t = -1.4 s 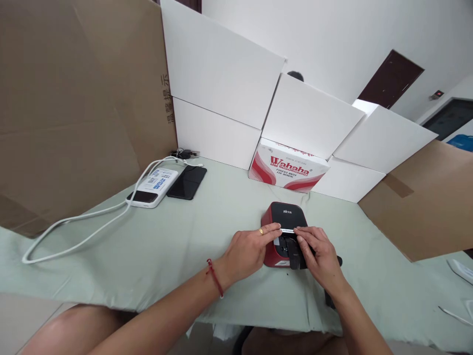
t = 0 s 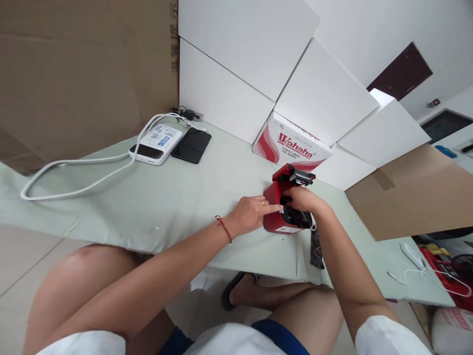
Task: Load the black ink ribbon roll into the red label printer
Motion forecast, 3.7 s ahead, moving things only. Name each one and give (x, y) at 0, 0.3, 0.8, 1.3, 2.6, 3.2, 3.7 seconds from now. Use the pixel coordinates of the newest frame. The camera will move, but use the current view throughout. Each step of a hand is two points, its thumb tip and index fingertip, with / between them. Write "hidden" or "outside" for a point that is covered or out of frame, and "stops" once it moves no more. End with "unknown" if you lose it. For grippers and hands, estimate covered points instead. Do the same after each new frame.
black ink ribbon roll: (297, 214) (311, 208) (301, 244) hidden (295, 255) stops
black ink ribbon roll: (316, 247) (316, 247) (316, 247) (312, 228) hidden (295, 217) (291, 212)
left hand: (262, 210)/(281, 210) (265, 207)/(278, 201) (256, 211)/(256, 218) (263, 210)/(271, 210) (275, 223)/(294, 210) (266, 211)/(283, 207) (263, 214)/(283, 206)
right hand: (288, 205)/(281, 202) (320, 203)/(315, 198) (318, 231)/(311, 224) (328, 215)/(318, 205) (300, 205)/(288, 203) (309, 209)/(300, 203) (318, 219)/(303, 205)

